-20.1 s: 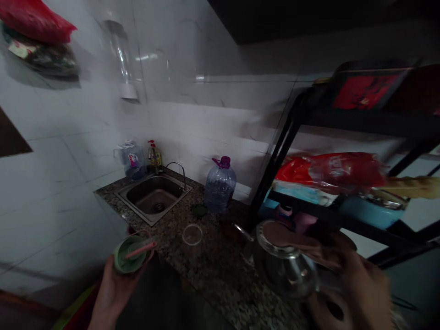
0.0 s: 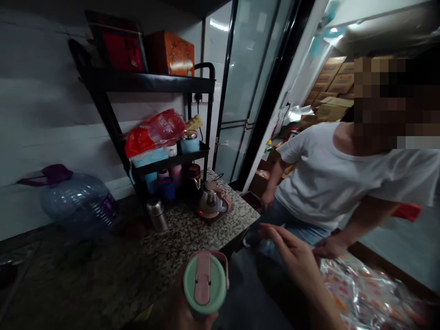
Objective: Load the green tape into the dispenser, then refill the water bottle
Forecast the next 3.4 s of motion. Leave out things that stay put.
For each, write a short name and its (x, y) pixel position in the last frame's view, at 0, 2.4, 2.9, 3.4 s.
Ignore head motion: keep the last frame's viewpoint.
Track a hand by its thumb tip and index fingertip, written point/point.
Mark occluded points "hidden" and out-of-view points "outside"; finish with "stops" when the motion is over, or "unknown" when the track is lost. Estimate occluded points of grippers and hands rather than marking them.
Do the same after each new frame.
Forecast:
green and pink bottle lid with straw: (204, 281) hidden outside outside
clear drinking bottle: (202, 313) hidden (435, 169) outside
left hand: (215, 297)/(193, 261) (364, 157)/(386, 147) outside outside

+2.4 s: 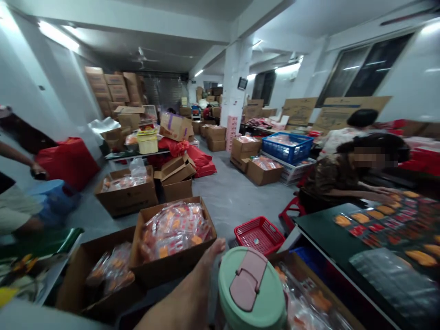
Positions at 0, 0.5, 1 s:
green and pink bottle lid with straw: hidden (255, 174) (264, 157)
clear drinking bottle: hidden (250, 197) (256, 174)
left hand: outside/(223, 238) (252, 182)/(265, 162) (255, 157)/(267, 145)

